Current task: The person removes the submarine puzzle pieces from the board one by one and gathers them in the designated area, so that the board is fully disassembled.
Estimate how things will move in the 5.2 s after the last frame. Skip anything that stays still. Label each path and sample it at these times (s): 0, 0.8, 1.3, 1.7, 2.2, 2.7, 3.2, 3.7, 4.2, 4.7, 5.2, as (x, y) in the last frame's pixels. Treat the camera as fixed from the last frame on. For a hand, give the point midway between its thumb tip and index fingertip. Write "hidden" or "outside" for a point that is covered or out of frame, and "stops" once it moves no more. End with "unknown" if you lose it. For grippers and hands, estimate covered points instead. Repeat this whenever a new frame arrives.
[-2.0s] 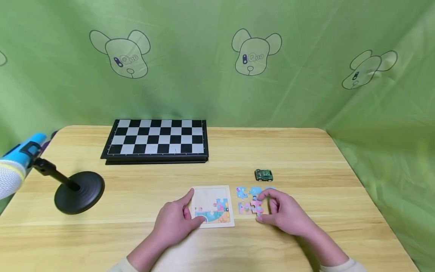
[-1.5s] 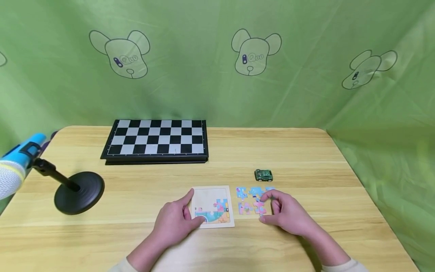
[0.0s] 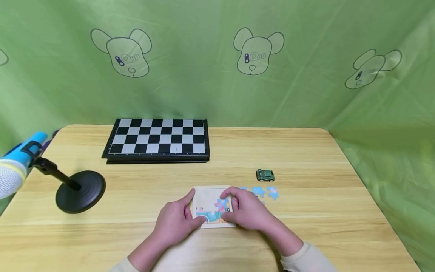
blue and pink puzzle piece: (222, 205) (223, 204) (221, 205) (219, 207) (232, 206) (257, 205) (274, 205) (276, 206) stops
right hand: (232, 206) (233, 207) (232, 206) (234, 207) (247, 207) (270, 207) (287, 207) (289, 206) (269, 204) (238, 206) (219, 207)

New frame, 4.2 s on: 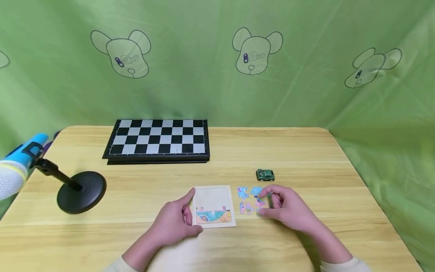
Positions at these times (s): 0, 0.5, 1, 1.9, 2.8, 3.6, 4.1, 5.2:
teal and pink corner puzzle piece: (203, 216) (203, 216) (203, 216) (203, 215) (203, 214) (201, 213) (208, 210) (248, 228)
right hand: (269, 204) (238, 206) (219, 207) (216, 213) (217, 212) (215, 215) (223, 210) (261, 229)

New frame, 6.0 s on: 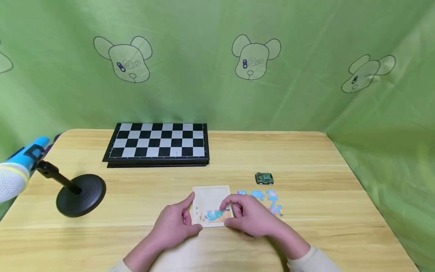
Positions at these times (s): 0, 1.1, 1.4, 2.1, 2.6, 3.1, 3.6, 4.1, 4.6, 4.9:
teal edge puzzle piece: (215, 215) (212, 216) (213, 217) (229, 218) (257, 225) (264, 231) (262, 234) stops
right hand: (233, 215) (228, 214) (226, 217) (241, 220) (269, 226) (277, 231) (262, 220) (238, 212) (233, 210) (234, 211)

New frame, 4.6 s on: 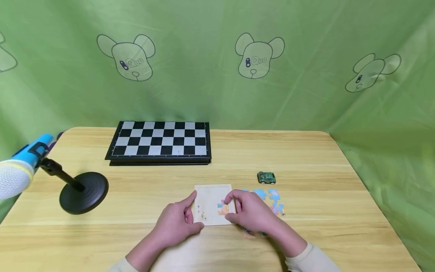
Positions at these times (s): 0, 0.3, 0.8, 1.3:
orange corner puzzle piece: (224, 209) (223, 211) (235, 213) (260, 220)
right hand: (235, 209) (235, 210) (246, 213) (271, 219)

